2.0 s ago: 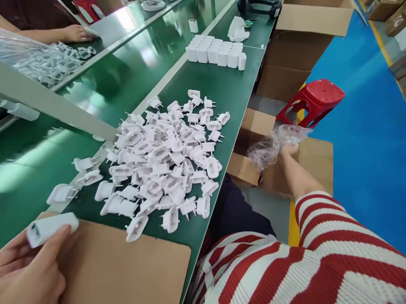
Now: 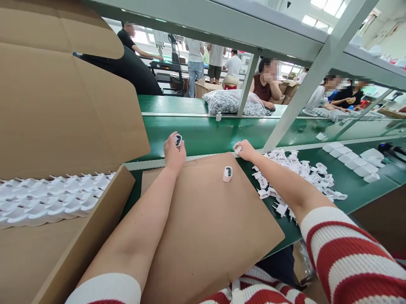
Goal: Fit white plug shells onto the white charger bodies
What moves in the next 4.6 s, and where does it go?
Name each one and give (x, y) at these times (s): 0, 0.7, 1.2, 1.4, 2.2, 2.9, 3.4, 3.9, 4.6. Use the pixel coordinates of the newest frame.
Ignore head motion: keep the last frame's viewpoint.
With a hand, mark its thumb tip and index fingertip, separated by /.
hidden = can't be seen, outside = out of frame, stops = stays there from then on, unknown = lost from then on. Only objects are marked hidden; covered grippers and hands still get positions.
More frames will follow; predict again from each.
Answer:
white charger body: (178, 141) (215, 168) (217, 178) (218, 182) (223, 202) (218, 202) stops
white plug shell: (238, 150) (247, 167) (246, 174) (249, 184) (228, 191) (218, 198) (216, 202) stops
left hand: (182, 142)/(177, 132) (217, 175)/(217, 167) (231, 178)/(226, 172) (230, 179)/(228, 177) (228, 208)/(222, 202) (224, 206)/(220, 202) (223, 207)/(219, 204) (223, 207)/(219, 205) (223, 205)/(216, 206)
right hand: (238, 153)/(235, 149) (250, 172)/(246, 164) (251, 172)/(245, 167) (253, 185)/(247, 177) (230, 195)/(230, 190) (226, 198)/(215, 192) (225, 200)/(216, 198) (226, 198)/(224, 203) (224, 199)/(225, 204)

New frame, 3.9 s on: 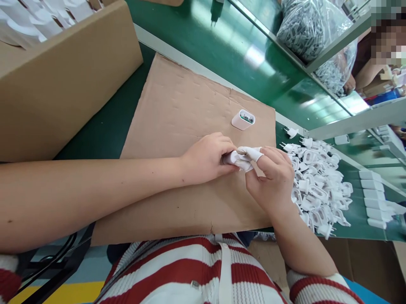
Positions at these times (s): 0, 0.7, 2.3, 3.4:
white charger body: (244, 120) (244, 120) (244, 120) (247, 145)
white plug shell: hidden hidden (280, 156) (259, 142)
right hand: (252, 161)/(247, 166) (249, 160)/(247, 167) (291, 163)/(277, 142) (268, 145)/(263, 135)

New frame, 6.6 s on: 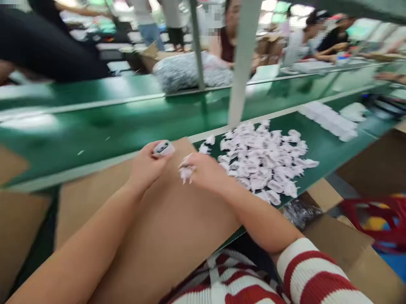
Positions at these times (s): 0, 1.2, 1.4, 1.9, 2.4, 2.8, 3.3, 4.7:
white charger body: (163, 149) (119, 215) (117, 217) (115, 220) (112, 224) (109, 231) hidden hidden
white plug shell: hidden (150, 195) (149, 200) (154, 199) (154, 199) (158, 198) outside hidden
white plug shell: hidden (169, 204) (170, 206) (173, 205) (174, 205) (176, 203) (179, 200) (179, 200)
left hand: (159, 161)/(154, 151) (164, 204)/(165, 197) (164, 204)/(165, 198) (162, 205)/(164, 199) (163, 205)/(165, 200) (165, 206)/(166, 196) (43, 263)/(28, 248) (44, 267)/(56, 235)

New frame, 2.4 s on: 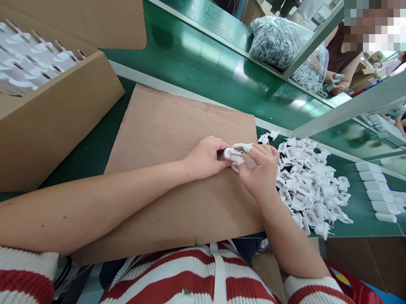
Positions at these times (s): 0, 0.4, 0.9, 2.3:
white charger body: (226, 155) (228, 155) (178, 135) hidden
white plug shell: (231, 153) (233, 154) (158, 130) hidden
left hand: (234, 163)/(234, 159) (238, 166)/(236, 157) (189, 147)/(178, 124) (195, 153)/(190, 129)
right hand: (243, 160)/(236, 155) (242, 160)/(238, 160) (257, 149)/(259, 139) (250, 159)/(249, 141)

